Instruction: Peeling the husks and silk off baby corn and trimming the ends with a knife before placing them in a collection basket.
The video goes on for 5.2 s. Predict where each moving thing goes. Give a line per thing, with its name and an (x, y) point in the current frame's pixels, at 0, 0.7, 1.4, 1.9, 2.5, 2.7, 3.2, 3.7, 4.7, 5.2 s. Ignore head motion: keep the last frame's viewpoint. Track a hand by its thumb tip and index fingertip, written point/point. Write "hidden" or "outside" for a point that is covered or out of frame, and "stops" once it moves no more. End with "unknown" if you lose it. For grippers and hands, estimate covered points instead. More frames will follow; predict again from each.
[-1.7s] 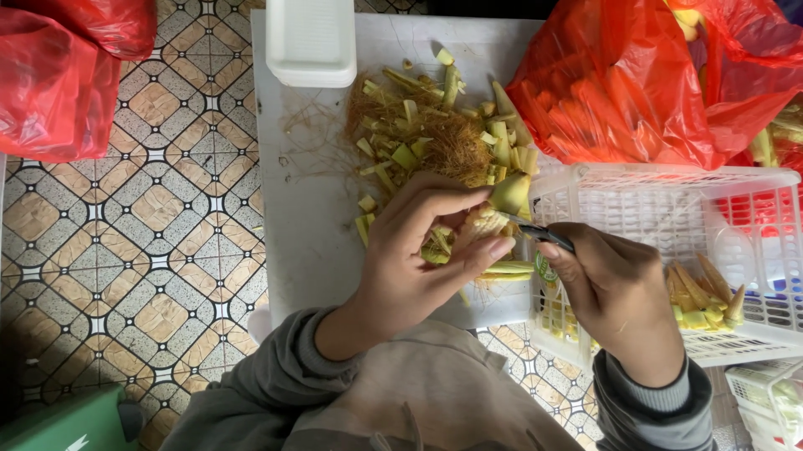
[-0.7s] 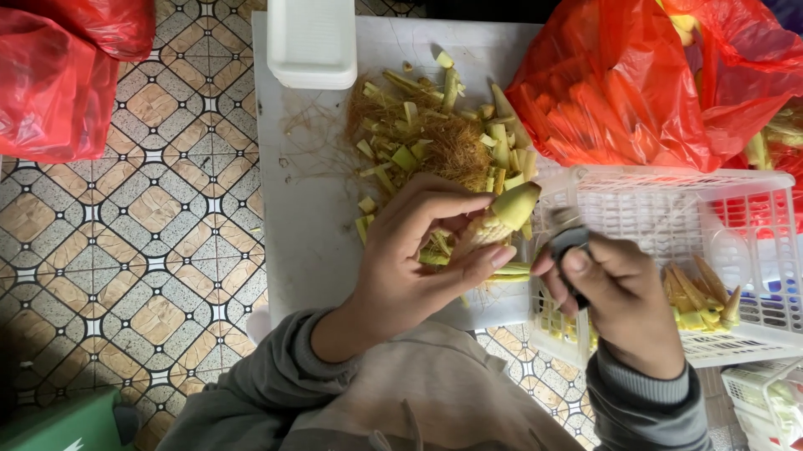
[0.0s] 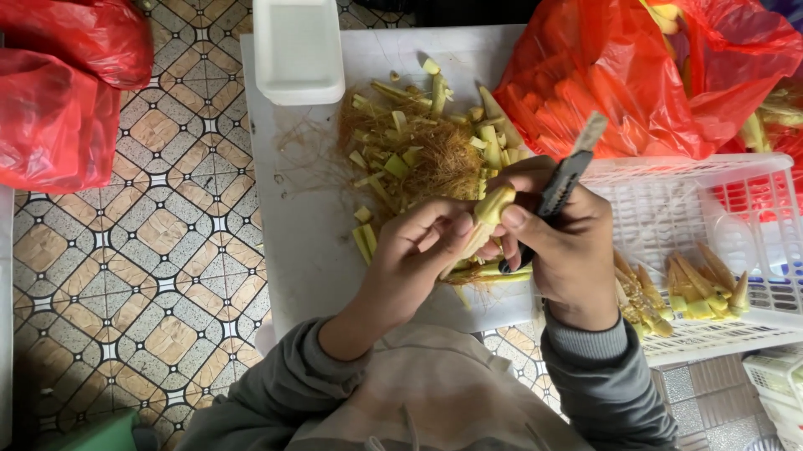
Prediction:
baby corn cob: (477, 228) (480, 196) (317, 213) (263, 235) (290, 243) (300, 242) hidden hidden (281, 243) (325, 241)
black utility knife: (556, 194) (543, 166) (370, 265) (349, 283) (344, 244) (331, 250) (330, 249) (329, 249) (393, 231) (369, 276)
left hand: (470, 230)/(480, 231) (474, 222)/(475, 193) (305, 225)/(316, 179) (246, 235)/(268, 209) (295, 239)/(289, 235) (302, 242)/(300, 238) (305, 242)/(304, 239) (305, 242)/(305, 240) (262, 233)/(285, 222) (309, 229)/(335, 213)
right hand: (509, 211)/(506, 184) (504, 166)/(508, 162) (357, 242)/(362, 262) (328, 266)/(343, 297) (339, 251)/(340, 252) (331, 256)/(325, 243) (335, 256)/(337, 253) (337, 257)/(341, 260) (381, 222)/(380, 230) (355, 280)/(358, 272)

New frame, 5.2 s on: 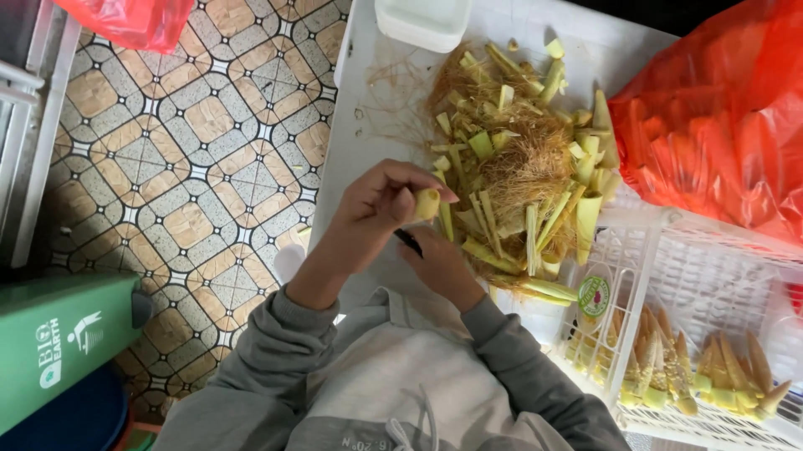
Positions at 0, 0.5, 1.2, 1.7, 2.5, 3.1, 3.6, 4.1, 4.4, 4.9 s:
baby corn cob: (423, 207) hidden hidden hidden hidden (374, 190) (382, 198) (477, 226) (493, 241) (498, 232)
black utility knife: (413, 244) (429, 220) (399, 222) (395, 219) (386, 209) (385, 208) (467, 211) (541, 232) (568, 246) (567, 223)
left hand: (413, 190)/(442, 181) (382, 198)/(380, 201) (378, 198)/(380, 197) (378, 194)/(381, 194) (377, 200)/(384, 196) (370, 189)/(372, 183) (374, 188)/(395, 182) (482, 238)/(484, 209) (495, 246)/(502, 222) (492, 224)/(498, 214)
right hand: (399, 243)/(403, 235) (422, 218)/(429, 223) (395, 222)/(402, 230) (394, 225)/(398, 230) (396, 229)/(393, 227) (397, 226)/(397, 229) (458, 195)/(461, 211) (486, 229)/(499, 210) (505, 242)/(518, 237) (529, 215)/(525, 208)

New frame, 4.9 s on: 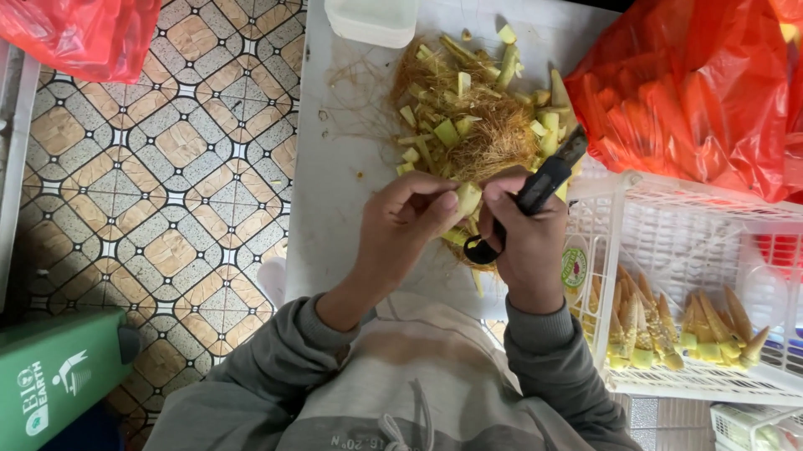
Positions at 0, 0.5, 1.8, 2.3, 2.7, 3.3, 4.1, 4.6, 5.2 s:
baby corn cob: (460, 205) (476, 214) (470, 208) (443, 153) (536, 138) (652, 285) (733, 342) (704, 326) (707, 325)
black utility knife: (532, 194) (544, 203) (530, 205) (478, 206) (416, 268) stops
left hand: (451, 197)/(457, 188) (472, 177)/(481, 169) (471, 185)/(471, 152) (417, 130)/(433, 110) (526, 109)/(525, 95) (670, 309)/(690, 284) (408, 154)/(407, 174) (350, 175)/(342, 176) (359, 170)/(364, 173)
right hand: (489, 187)/(484, 180) (493, 201)/(501, 174) (482, 205)/(483, 214) (458, 206)/(459, 209) (425, 252)/(424, 232) (644, 303)/(658, 285) (727, 355)/(738, 362) (670, 333)/(680, 338) outside

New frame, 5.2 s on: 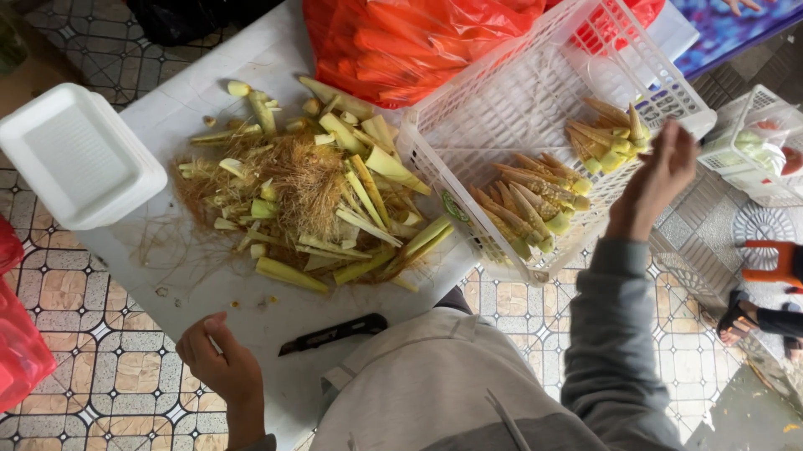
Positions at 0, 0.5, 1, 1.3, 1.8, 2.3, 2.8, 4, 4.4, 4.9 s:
left hand: (208, 324)/(222, 315) (102, 433)/(182, 257) (260, 310)/(244, 293) (230, 338)/(207, 327) (233, 331)/(210, 323) (204, 378)/(197, 373) (211, 373)/(214, 377) (205, 379)/(216, 380) stops
right hand: (671, 124)/(659, 126) (298, 312)/(277, 184) (342, 203)/(339, 166) (317, 173)/(331, 133) (392, 290)/(400, 285) (397, 280)/(407, 270) (391, 297)/(402, 296) (391, 308)/(409, 304) stops

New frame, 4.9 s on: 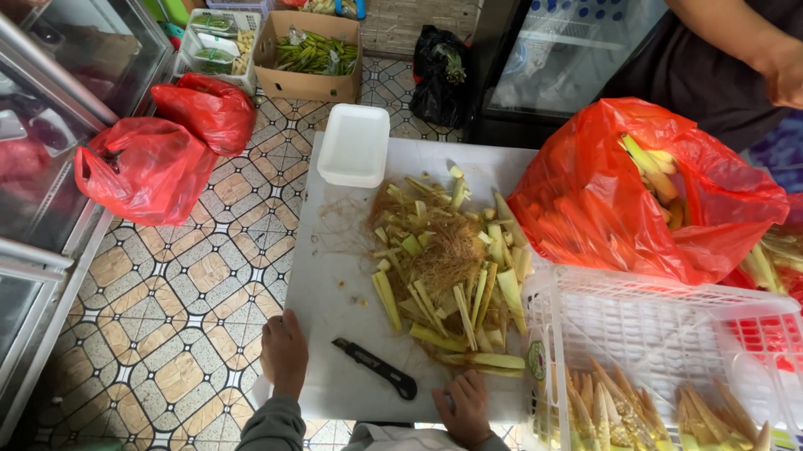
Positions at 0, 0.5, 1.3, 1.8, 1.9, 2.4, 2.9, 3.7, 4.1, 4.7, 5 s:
right hand: (434, 389)/(449, 402) (433, 388)/(450, 401) (434, 386)/(452, 401) (441, 381)/(454, 400) (442, 381)/(455, 401) (440, 380)/(453, 398) (443, 376)/(455, 396) stops

